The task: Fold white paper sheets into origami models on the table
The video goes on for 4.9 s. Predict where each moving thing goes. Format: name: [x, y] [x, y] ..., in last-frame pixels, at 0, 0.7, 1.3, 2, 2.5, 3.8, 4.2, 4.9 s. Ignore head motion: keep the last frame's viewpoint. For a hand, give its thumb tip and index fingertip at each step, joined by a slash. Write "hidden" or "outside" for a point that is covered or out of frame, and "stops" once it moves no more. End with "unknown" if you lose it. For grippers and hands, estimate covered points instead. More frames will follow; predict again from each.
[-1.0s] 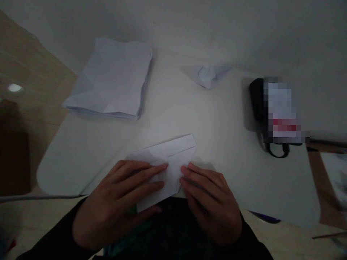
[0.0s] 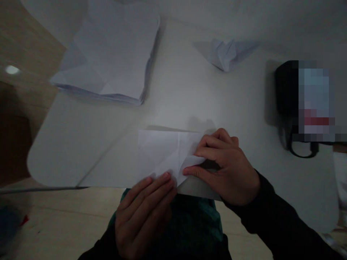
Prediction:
white paper sheet, partly folded: [172, 155] [172, 155] [171, 154] [170, 154] [170, 152] [168, 152] [165, 153] [175, 157]
left hand: [167, 204]/[176, 194] [168, 205]/[179, 194] [167, 204]/[178, 195] [171, 201]/[182, 190] [170, 200]/[183, 189] [163, 203]/[182, 186] [170, 196]/[182, 183] [161, 193]/[185, 184]
right hand: [181, 168]/[192, 166] [180, 170]/[190, 164] [179, 168]/[190, 163] [178, 161]/[191, 159] [183, 148]/[186, 152] [181, 147]/[184, 151] [179, 147]/[182, 151] [202, 178]/[192, 165]

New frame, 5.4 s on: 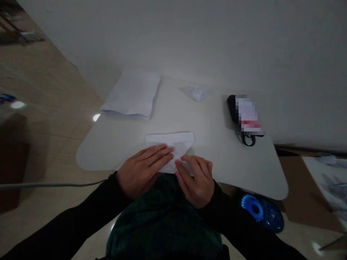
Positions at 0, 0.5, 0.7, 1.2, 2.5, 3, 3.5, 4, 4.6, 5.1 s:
white paper sheet, partly folded: [172, 149] [168, 149] [167, 149] [171, 145] [169, 145] [169, 143] [169, 144] [168, 145] [165, 148] [164, 148]
left hand: [162, 170]/[174, 157] [147, 170]/[170, 160] [152, 165]/[164, 163] [167, 156]/[163, 155] [164, 150]/[159, 152] unknown
right hand: [179, 172]/[175, 162] [188, 169]/[175, 161] [188, 165]/[174, 159] [185, 162]/[176, 159] [180, 165]/[174, 163] [179, 162]/[173, 161] [179, 163]/[174, 161] [178, 167]/[171, 167] [179, 172]/[169, 161] [180, 170]/[168, 163]

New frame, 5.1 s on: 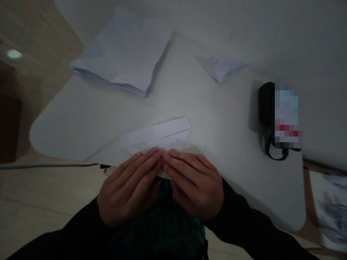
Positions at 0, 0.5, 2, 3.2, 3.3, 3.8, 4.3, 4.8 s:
white paper sheet, partly folded: [159, 143] [158, 145] [162, 147] [173, 161] [173, 160] [176, 153] [175, 153] [173, 152]
left hand: [156, 177]/[164, 165] [131, 173]/[138, 158] [154, 180]/[161, 164] [162, 170]/[175, 148] [160, 170]/[175, 150] [159, 165]/[175, 150] [151, 168]/[173, 156] [141, 163]/[158, 152]
right hand: [175, 179]/[161, 166] [175, 181]/[161, 167] [184, 156]/[176, 143] [187, 173]/[179, 150] [184, 178]/[178, 152] [186, 177]/[183, 153] [190, 167]/[181, 154] [196, 156]/[188, 155]

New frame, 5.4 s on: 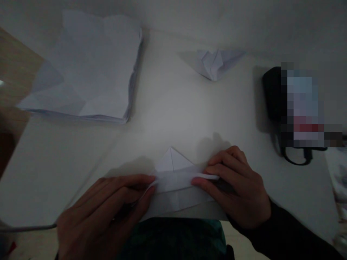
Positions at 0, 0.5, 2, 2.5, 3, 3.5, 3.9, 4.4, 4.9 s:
white paper sheet, partly folded: [175, 183] [179, 184] [156, 214] hidden [171, 215] [180, 207] [179, 202] [181, 188] [178, 184]
left hand: [150, 200]/[148, 203] [178, 188]/[164, 162] [122, 247]/[145, 233] unknown
right hand: [194, 179]/[203, 179] [192, 179]/[203, 179] [179, 239]/[169, 213] unknown

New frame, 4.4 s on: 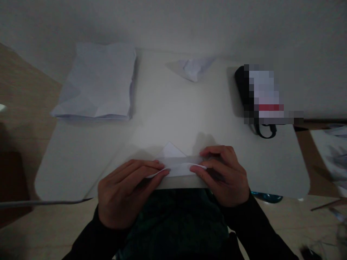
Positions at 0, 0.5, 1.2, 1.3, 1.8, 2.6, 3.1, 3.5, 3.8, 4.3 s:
white paper sheet, partly folded: [176, 162] [174, 161] [175, 159] [174, 159] [174, 159] [161, 169] [145, 175] [161, 184] [172, 198] [209, 41]
left hand: [164, 177]/[166, 174] [160, 171]/[156, 173] [165, 182]/[182, 172] [166, 183]/[184, 173] [166, 183]/[182, 173] [146, 193]/[164, 180] [109, 204]/[119, 194] [148, 203]/[159, 195] [146, 208]/[148, 200] [197, 27]/outside
right hand: [195, 166]/[199, 169] [193, 159]/[205, 164] [193, 159]/[205, 165] [193, 159]/[205, 165] [192, 180]/[185, 173] [175, 193]/[167, 174] [172, 189]/[162, 175] [173, 197]/[163, 186] [191, 212]/[182, 214] [219, 78]/[210, 86]

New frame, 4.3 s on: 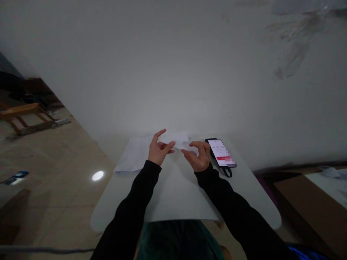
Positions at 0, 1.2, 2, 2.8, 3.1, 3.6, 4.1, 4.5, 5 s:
white paper sheet, partly folded: [181, 143] [177, 161] [180, 153] [176, 163] [173, 172] stops
left hand: [176, 143]/[165, 131] [179, 158]/[179, 154] [181, 156]/[181, 151] [178, 159]/[177, 154] [180, 163]/[179, 160] [178, 160]/[179, 157] [180, 158]/[179, 156] [180, 159]/[180, 157] [181, 162]/[182, 148]
right hand: [186, 151]/[184, 154] [186, 157]/[185, 152] [185, 152]/[193, 150] [182, 160]/[185, 156] [181, 163]/[181, 157] [183, 159]/[184, 158] [182, 160]/[183, 159] [181, 160]/[182, 156] [180, 161]/[179, 162]

